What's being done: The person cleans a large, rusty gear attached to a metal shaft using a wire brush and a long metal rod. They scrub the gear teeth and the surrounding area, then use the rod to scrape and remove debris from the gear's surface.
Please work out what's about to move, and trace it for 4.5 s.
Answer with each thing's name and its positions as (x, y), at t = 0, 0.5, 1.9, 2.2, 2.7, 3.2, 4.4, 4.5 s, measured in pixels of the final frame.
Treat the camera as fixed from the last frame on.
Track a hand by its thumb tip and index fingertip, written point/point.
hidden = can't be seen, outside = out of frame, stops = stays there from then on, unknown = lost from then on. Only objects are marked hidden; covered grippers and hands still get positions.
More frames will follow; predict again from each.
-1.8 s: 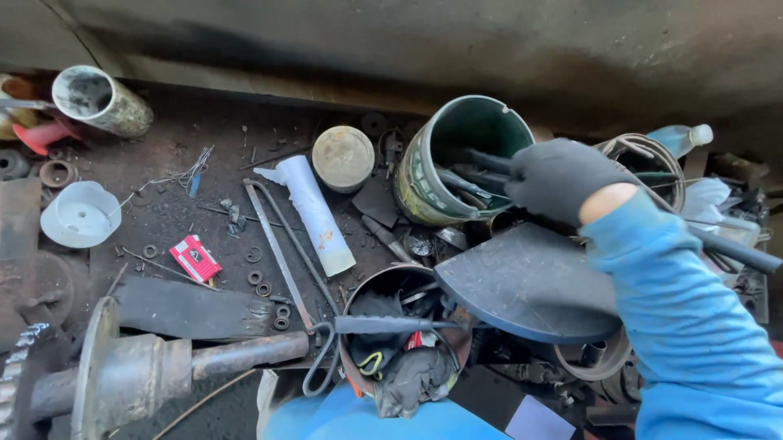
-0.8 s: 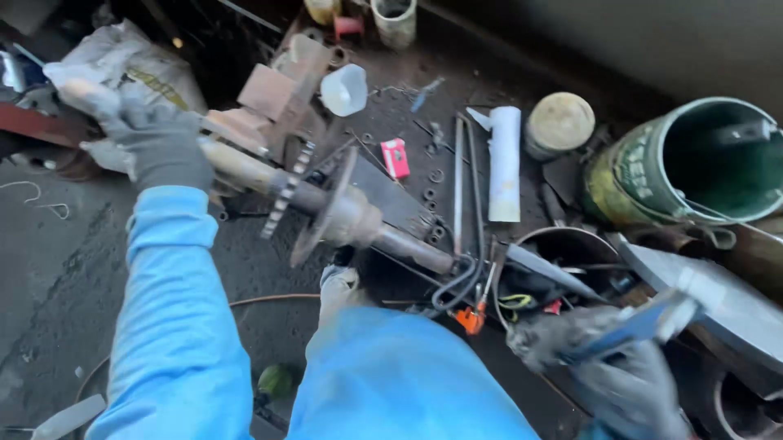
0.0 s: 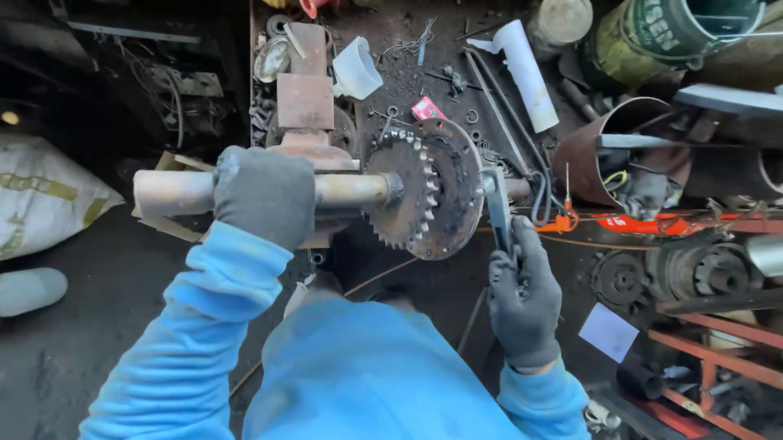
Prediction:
wire brush: (498, 214) (441, 268) (465, 179) (467, 222) (460, 185) (463, 210) (437, 262) (439, 260)
left hand: (291, 221)/(275, 214) (338, 227)/(314, 190) (331, 208)/(316, 163) (331, 211)/(316, 160) (326, 175)/(312, 183) (321, 170)/(308, 176) (320, 179)/(313, 170) (322, 178)/(315, 169)
right hand: (505, 259)/(522, 225) (437, 303)/(447, 280) (459, 225)/(473, 204) (463, 256)/(480, 233) (458, 228)/(471, 206) (445, 258)/(462, 241) (426, 287)/(443, 272) (429, 286)/(444, 271)

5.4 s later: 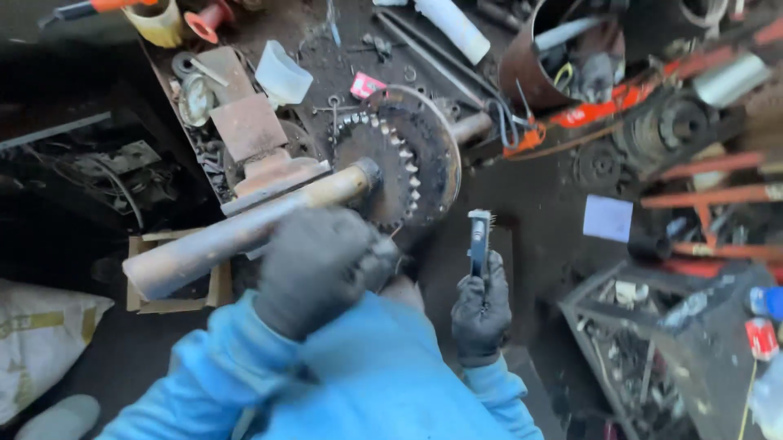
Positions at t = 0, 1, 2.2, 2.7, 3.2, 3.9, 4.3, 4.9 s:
wire brush: (478, 244) (428, 223) (453, 194) (451, 176) (452, 219) (472, 192) (450, 189) (457, 206)
left hand: (391, 252)/(380, 243) (436, 254)/(412, 229) (460, 226)/(447, 205) (463, 215)/(445, 191) (459, 246)/(444, 223) (467, 218)/(459, 197) (458, 226)/(441, 204) (467, 228)/(449, 207)
right hand: (475, 281)/(489, 256) (426, 96)/(407, 75) (441, 83)/(419, 71) (426, 87)/(403, 76) (423, 100)/(397, 81) (422, 66)/(398, 61) (402, 90)/(390, 82) (398, 64)/(388, 73)

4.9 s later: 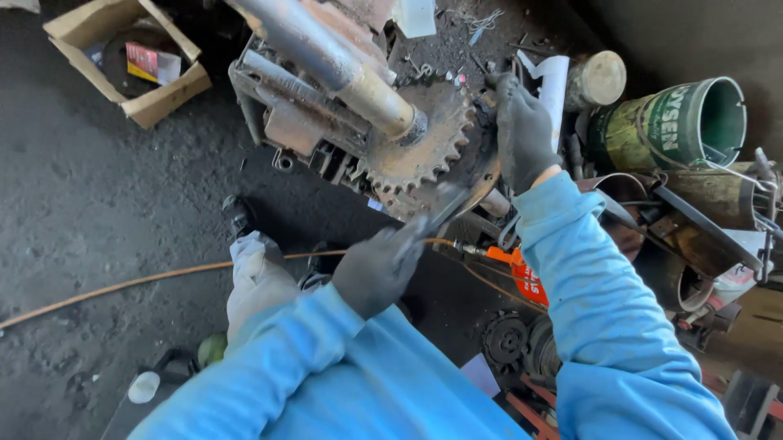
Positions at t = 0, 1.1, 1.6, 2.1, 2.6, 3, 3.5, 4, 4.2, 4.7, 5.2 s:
wire brush: (433, 218) (428, 220) (452, 197) (471, 187) (458, 196) (460, 196) (412, 210) (390, 221) (421, 209) (406, 216) (385, 218)
left hand: (420, 243)/(426, 210) (416, 248)/(423, 215) (429, 239)/(435, 202) (446, 227)/(450, 187) (431, 236)/(436, 200) (430, 240)/(437, 205) (387, 241)/(394, 212) (374, 243)/(385, 212) (394, 239)/(402, 211) (382, 241)/(387, 220) (373, 248)/(382, 216)

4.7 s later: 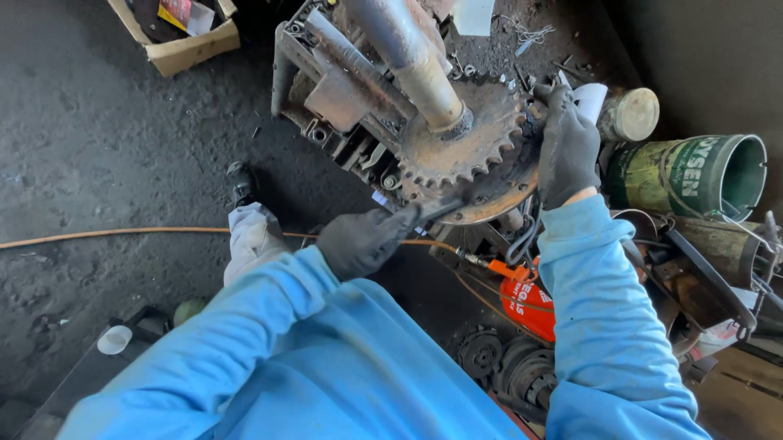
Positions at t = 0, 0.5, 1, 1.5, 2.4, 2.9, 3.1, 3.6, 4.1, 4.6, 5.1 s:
wire brush: (426, 214) (405, 213) (421, 208) (450, 213) (449, 217) (424, 221) (331, 215) (238, 189) (220, 137) (300, 194) (504, 234)
hacksaw with bent metal rod frame: (524, 238) (524, 238) (524, 238) (524, 238) (524, 238) (524, 238) (524, 238) (524, 238) (524, 238) (524, 238) (576, 177)
left hand: (397, 235)/(406, 214) (387, 240)/(402, 210) (396, 235)/(404, 214) (419, 238)/(437, 213) (414, 241)/(426, 214) (397, 243)/(404, 227) (318, 252)/(329, 217) (234, 208)/(231, 184) (196, 149)/(203, 132) (266, 210)/(289, 196) (482, 265)/(482, 243)
right hand: (564, 81)/(537, 83) (559, 84)/(536, 85) (578, 84)/(543, 84) (575, 82)/(539, 83) (571, 81)/(538, 85) (574, 82)/(535, 84) (566, 85)/(543, 86) (494, 211)/(538, 195) (519, 186)/(548, 186) (467, 227)/(484, 223) (534, 243)/(535, 242)

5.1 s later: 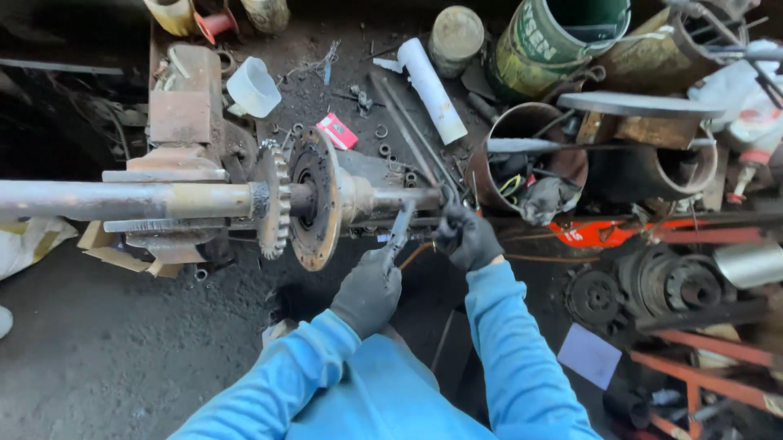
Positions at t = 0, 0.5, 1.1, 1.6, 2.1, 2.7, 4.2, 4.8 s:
wire brush: (399, 232) (443, 188) (426, 184) (411, 181) stops
hacksaw with bent metal rod frame: (416, 144) (500, 156) (364, 230) (286, 232) (308, 220) (290, 212) (289, 221) (287, 224)
left hand: (398, 270)/(395, 250) (442, 214)/(443, 197) (369, 310)/(361, 240) (280, 318)/(293, 310) (277, 329)/(293, 294) (335, 104)/(324, 83) (332, 97)/(329, 92) (328, 98)/(328, 105)
right hand: (441, 214)/(441, 212) (533, 274)/(530, 257) (380, 362)/(408, 317) (265, 355)/(294, 323) (293, 362)/(328, 328) (299, 317)/(301, 284) (302, 329)/(305, 297) (306, 334)/(306, 303)

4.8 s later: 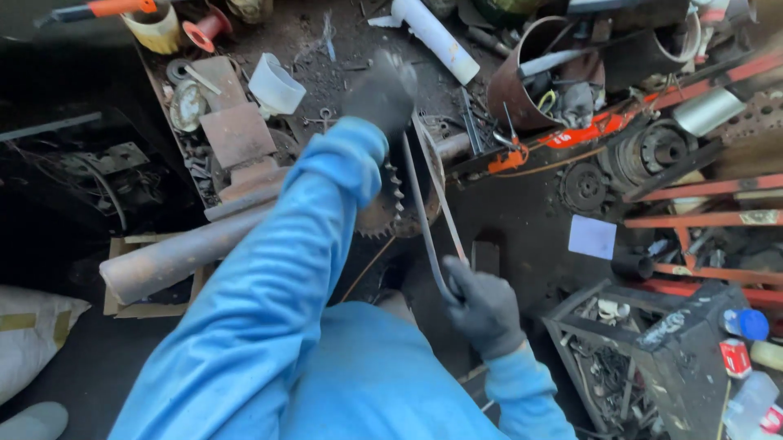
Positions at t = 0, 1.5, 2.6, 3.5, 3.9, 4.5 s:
hacksaw with bent metal rod frame: (428, 196) (416, 165) (426, 189) (422, 177) (419, 168) (422, 204)
left hand: (406, 68)/(394, 77) (395, 41)/(390, 33) (401, 76)/(404, 76) (408, 37)/(398, 46) (406, 33)/(399, 47) (401, 81)/(399, 82)
right hand: (452, 290)/(449, 263) (433, 272)/(429, 242) (444, 285)/(438, 260) (439, 271)/(435, 243) (435, 266)/(433, 238) (438, 294)/(433, 267)

